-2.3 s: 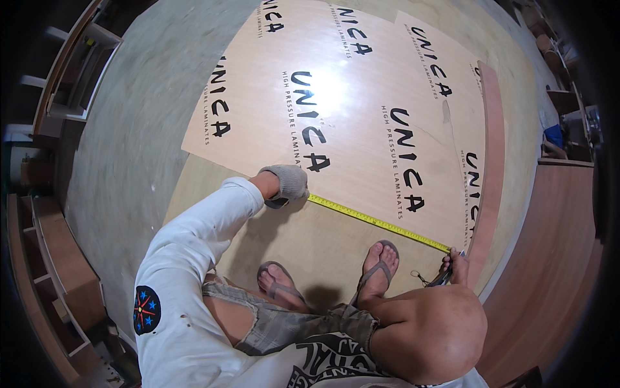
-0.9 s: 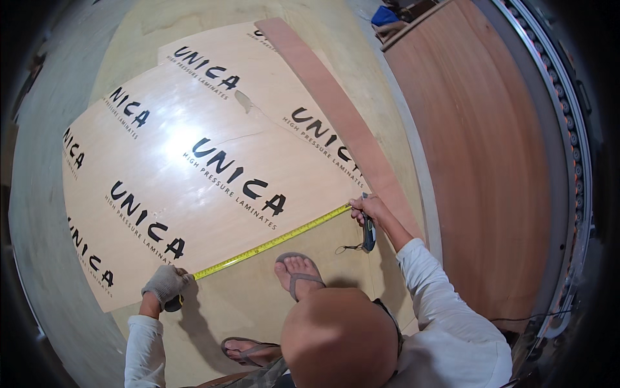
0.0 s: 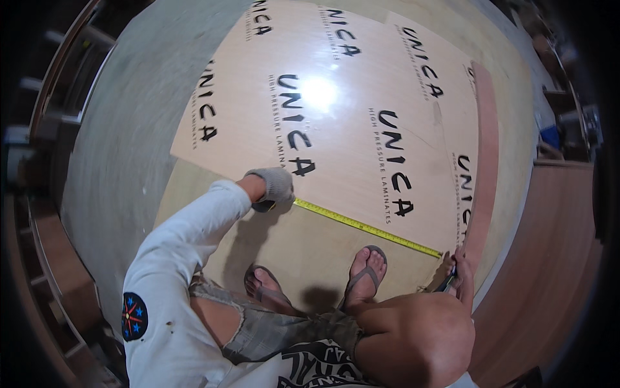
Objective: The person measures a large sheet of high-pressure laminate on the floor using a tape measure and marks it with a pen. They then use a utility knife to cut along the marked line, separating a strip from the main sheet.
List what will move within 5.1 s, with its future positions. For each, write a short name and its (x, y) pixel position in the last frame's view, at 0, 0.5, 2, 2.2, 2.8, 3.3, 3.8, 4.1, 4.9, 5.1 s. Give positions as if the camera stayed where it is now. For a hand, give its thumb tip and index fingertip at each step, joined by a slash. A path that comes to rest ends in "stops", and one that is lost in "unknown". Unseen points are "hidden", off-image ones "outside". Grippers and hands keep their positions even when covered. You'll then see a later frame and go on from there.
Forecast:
tape measure with yellow blade: (269, 203) (280, 201) (288, 202) (286, 210) (288, 263) (292, 263) (289, 269) (290, 271) (241, 244) (221, 223)
dark utility knife with lanyard: (448, 279) (414, 277) (355, 182) (343, 166) (330, 154) (332, 210) (324, 209) (324, 210) (403, 271) (399, 260)
left hand: (289, 198)/(282, 195) (292, 196)/(287, 193) (300, 194)/(298, 188) (299, 207)/(295, 200) (304, 255)/(296, 252) (306, 253)/(295, 255) (307, 260)/(295, 263) (309, 260)/(298, 266) (275, 227)/(260, 232) (264, 206)/(245, 208)
right hand: (454, 247)/(450, 258) (405, 257)/(398, 266) (315, 195)/(317, 193) (310, 192)/(316, 191) (294, 172)/(302, 167) (317, 203)/(326, 205) (311, 202)/(321, 207) (315, 209)/(320, 211) (400, 250)/(397, 260) (401, 236)/(399, 242)

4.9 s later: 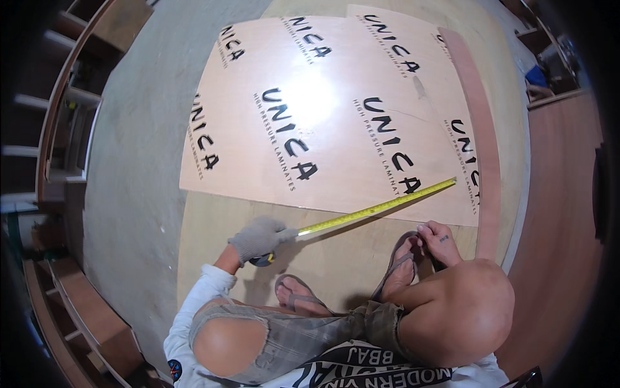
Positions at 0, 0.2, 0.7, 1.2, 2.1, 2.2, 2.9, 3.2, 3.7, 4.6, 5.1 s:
tape measure with yellow blade: (263, 257) (239, 240) (252, 144) (261, 140) (261, 132) (261, 132) (274, 136) (263, 140) (264, 149) (277, 153) (288, 150)
dark utility knife with lanyard: (426, 247) (420, 238) (456, 218) (442, 251) (456, 219) (456, 218) (465, 216) (466, 213) (472, 211) (474, 209) (475, 207)
left hand: (292, 233)/(279, 242) (277, 216)/(260, 222) (285, 133)/(266, 139) (294, 135)/(271, 139) (295, 131)/(274, 128) (296, 130)/(275, 128) (305, 133)/(295, 134) (290, 134)/(278, 135) (293, 138)/(280, 137) (305, 141)/(287, 143) (310, 144)/(290, 141)
right hand: (419, 227)/(418, 238) (416, 213)/(416, 220) (458, 181)/(457, 182) (449, 216)/(450, 218) (457, 179)/(458, 189) (457, 179)/(458, 189) (462, 175)/(464, 186) (464, 174)/(467, 185) (467, 173)/(470, 185) stops

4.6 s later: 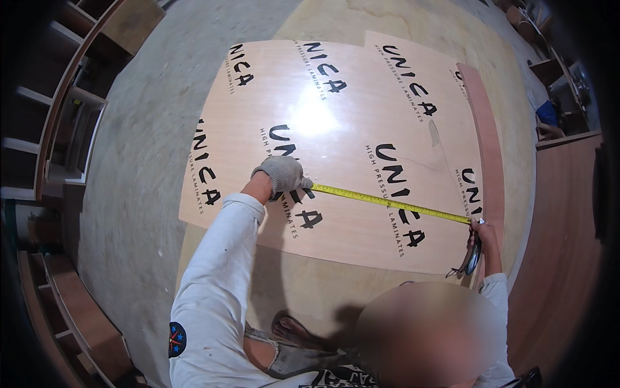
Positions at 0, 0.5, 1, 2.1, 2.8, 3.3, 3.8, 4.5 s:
tape measure with yellow blade: (281, 191) (292, 188) (305, 183) (303, 186) (304, 186) (304, 186) (297, 222) (299, 219)
dark utility knife with lanyard: (474, 255) (474, 252) (477, 250) (340, 180) (378, 172) (380, 172) (368, 147) (352, 191)
left hand: (311, 184)/(292, 183) (316, 188)/(296, 181) (317, 186)/(300, 182) (317, 187)/(303, 180) (318, 188)/(303, 180) (319, 189)/(304, 179) (315, 218)/(300, 216) (317, 218)/(301, 213)
right hand: (472, 218)/(473, 230) (474, 217)/(474, 228) (475, 216)/(476, 226) (337, 181)/(340, 180) (336, 183)/(338, 181) (337, 183)/(339, 183) (329, 159)/(331, 155) (334, 182)/(342, 184)

